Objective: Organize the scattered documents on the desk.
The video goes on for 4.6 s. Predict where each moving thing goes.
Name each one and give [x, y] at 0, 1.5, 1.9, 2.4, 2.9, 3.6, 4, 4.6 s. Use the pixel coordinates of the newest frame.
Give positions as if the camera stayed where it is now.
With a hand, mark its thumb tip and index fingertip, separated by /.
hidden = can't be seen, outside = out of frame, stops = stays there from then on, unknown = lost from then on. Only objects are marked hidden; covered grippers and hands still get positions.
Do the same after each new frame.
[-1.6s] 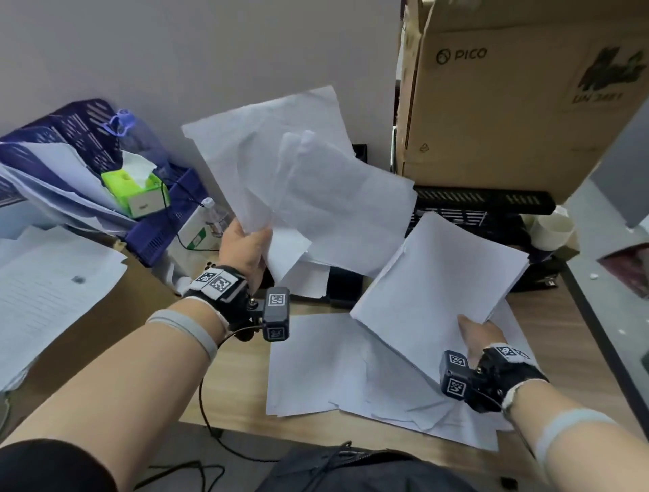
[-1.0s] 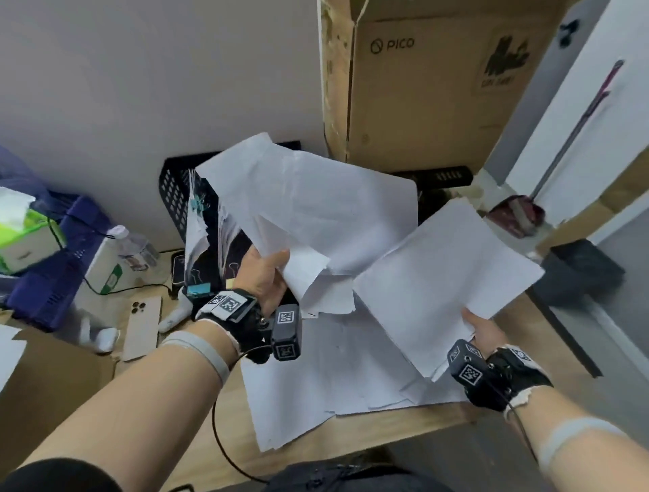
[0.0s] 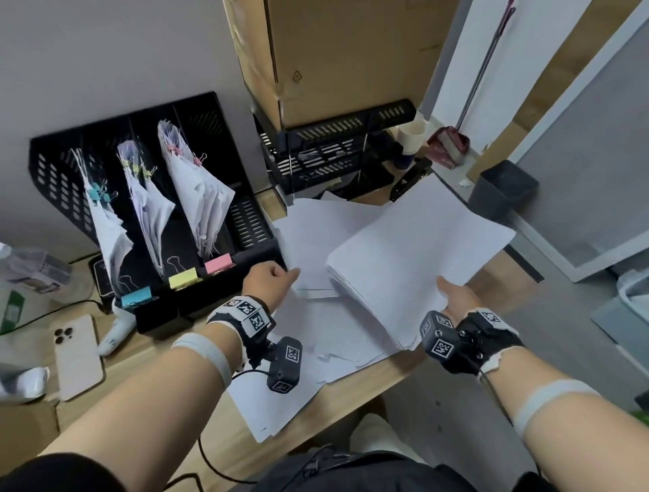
stack of white papers: [418, 256] [383, 255] [423, 292] [421, 270] [383, 298] [378, 216] [375, 248] [380, 245]
bunch of creased white sheets: [319, 238] [313, 232] [335, 246] [347, 220] [323, 259] hidden hidden hidden
left hand: [298, 270]/[282, 282] [359, 306]/[363, 287] [321, 280]/[300, 259] [333, 250]/[329, 257] [306, 293]/[308, 297] [335, 247]/[331, 235] [338, 267]/[339, 258] [327, 265]/[329, 262]
right hand: [441, 273]/[439, 296] [412, 276]/[417, 282] [450, 305]/[457, 308] [447, 284]/[446, 290] [413, 293]/[429, 303] [401, 230]/[412, 216] [407, 261]/[404, 229] [419, 224]/[418, 218]

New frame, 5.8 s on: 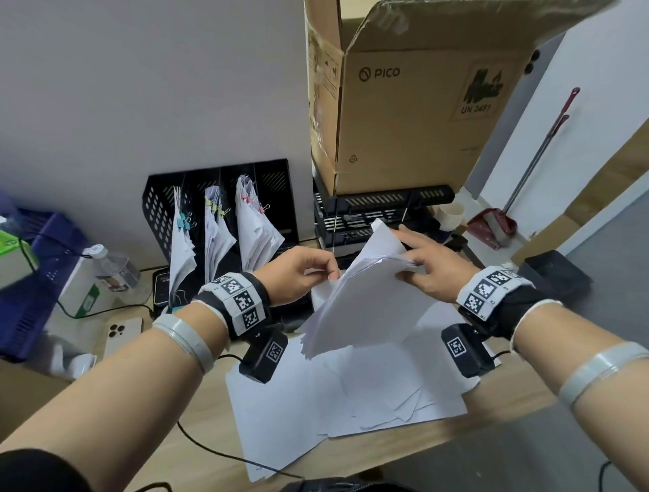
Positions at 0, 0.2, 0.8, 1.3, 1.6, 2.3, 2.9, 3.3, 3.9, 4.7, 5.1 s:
stack of white papers: [367, 299] [356, 295] [398, 282] [459, 262] [456, 275] [442, 308] [439, 272] [457, 210] [465, 247] [449, 296] [446, 304]
left hand: [329, 272]/[335, 281] [316, 271]/[325, 276] [349, 282]/[346, 265] [375, 275]/[371, 259] [388, 311]/[382, 299] [369, 331]/[354, 315] [376, 327]/[378, 317] [396, 282]/[389, 266] [408, 300]/[399, 285] [356, 333]/[344, 346] [318, 309]/[333, 308]
right hand: [395, 275]/[390, 278] [396, 266]/[394, 268] [436, 278]/[437, 266] [447, 296]/[445, 294] [434, 335]/[437, 329] [442, 364]/[447, 366] [446, 350]/[441, 332] [458, 304]/[462, 291] [459, 332]/[469, 312] [465, 318]/[475, 305] [422, 327]/[424, 315]

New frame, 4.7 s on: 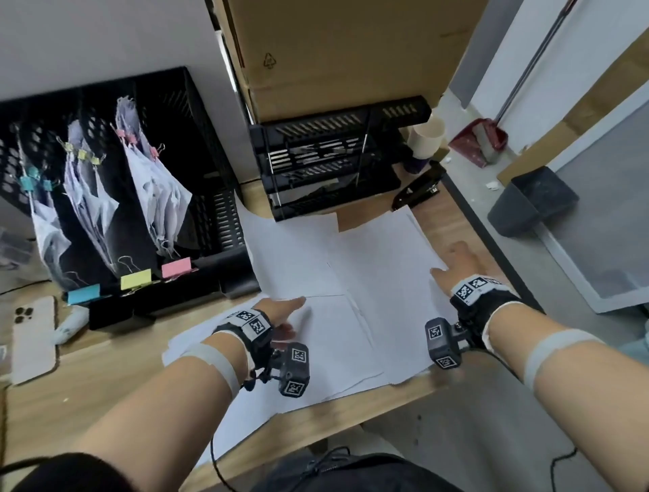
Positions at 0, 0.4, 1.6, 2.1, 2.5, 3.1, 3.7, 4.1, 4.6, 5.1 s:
stack of white papers: [398, 289] [389, 309] [389, 309] [389, 309] [409, 299] [377, 296] [352, 326] outside stops
single white sheet: [292, 254] [292, 254] [282, 236] [394, 297] hidden hidden hidden hidden hidden hidden
loose pile of white papers: [330, 345] [330, 345] [330, 345] [330, 345] [330, 345] [309, 357] [205, 373] [78, 331] [208, 266] [333, 293]
thin stack of white sheets: [241, 411] [241, 411] [241, 411] [241, 411] [241, 411] [241, 411] [241, 411] [241, 411] [252, 368] [225, 286]
left hand: [306, 299]/[293, 315] [255, 278]/[274, 275] [221, 222]/[237, 222] [330, 270]/[330, 278] [311, 315]/[290, 276] [292, 318]/[281, 296] [200, 321]/[204, 315] [129, 299]/[131, 292] [199, 328]/[202, 310] [176, 295]/[182, 280]
right hand: [435, 271]/[448, 254] [385, 283]/[389, 268] [359, 229]/[378, 207] [465, 293]/[457, 272] [439, 305]/[456, 278] [356, 336]/[366, 300] [354, 339]/[373, 300] [254, 298]/[271, 290] [309, 256]/[327, 262] [381, 272]/[394, 274]

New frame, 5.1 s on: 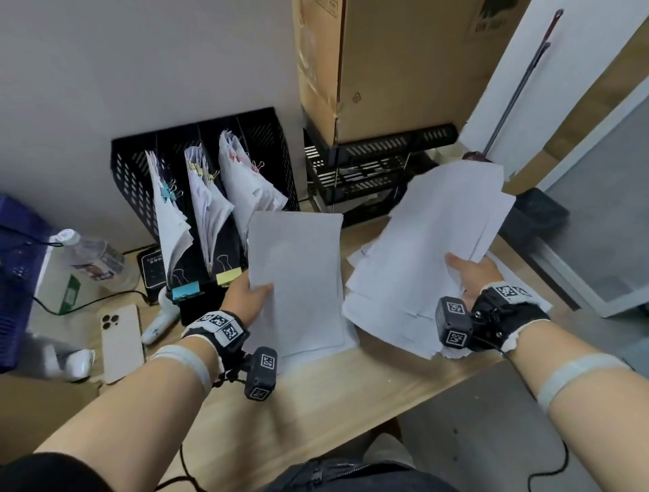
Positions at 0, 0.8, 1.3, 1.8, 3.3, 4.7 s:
stack of white papers: [522, 289] [522, 289] [522, 289] [522, 289] [449, 242] [523, 191]
loose pile of white papers: [431, 254] [408, 189] [433, 245] [463, 246] hidden hidden
thin stack of white sheets: [296, 284] [353, 257] [354, 243] [340, 235] hidden hidden
left hand: [271, 284]/[272, 273] [314, 249]/[318, 246] [326, 235]/[327, 227] [313, 231]/[316, 223] [391, 280]/[384, 283] [385, 246]/[373, 233]
right hand: [446, 252]/[452, 257] [406, 261]/[399, 251] [437, 256]/[437, 251] [495, 238]/[489, 231] [446, 277]/[453, 253] [439, 258]/[437, 258]

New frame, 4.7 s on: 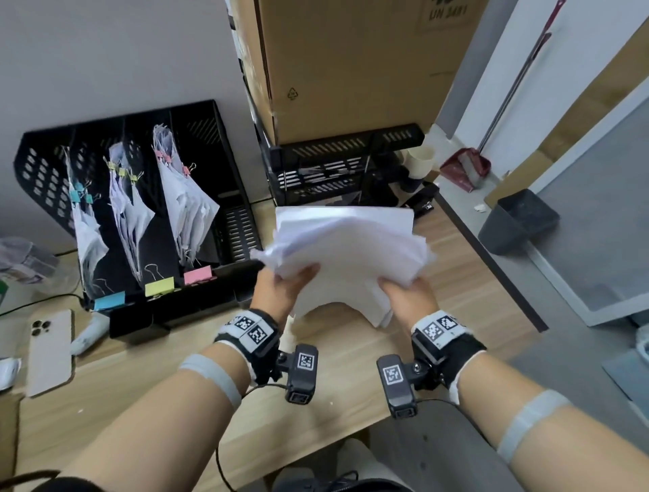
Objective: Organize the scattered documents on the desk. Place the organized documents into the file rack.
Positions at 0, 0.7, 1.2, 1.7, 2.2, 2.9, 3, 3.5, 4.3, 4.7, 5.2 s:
stack of white papers: [345, 259] [357, 271] [356, 281] [358, 275] [352, 276] [312, 223] [288, 209] [172, 191] [100, 176] [65, 116] [144, 163]
left hand: [319, 264]/[311, 248] [327, 264]/[309, 237] [314, 257]/[305, 231] [325, 252]/[324, 234] [332, 269]/[319, 255] [283, 244]/[284, 239] [271, 255]/[268, 244] [200, 252]/[204, 268] [232, 241]/[228, 226] [205, 236]/[177, 194] [204, 238]/[184, 199]
right hand: [382, 278]/[379, 277] [390, 278]/[394, 255] [400, 264]/[404, 233] [392, 268]/[394, 262] [385, 295]/[387, 284] [366, 231]/[364, 213] [353, 211]/[349, 189] [203, 261]/[231, 202] [249, 201]/[250, 196] [213, 171]/[227, 180] [222, 215]/[234, 219]

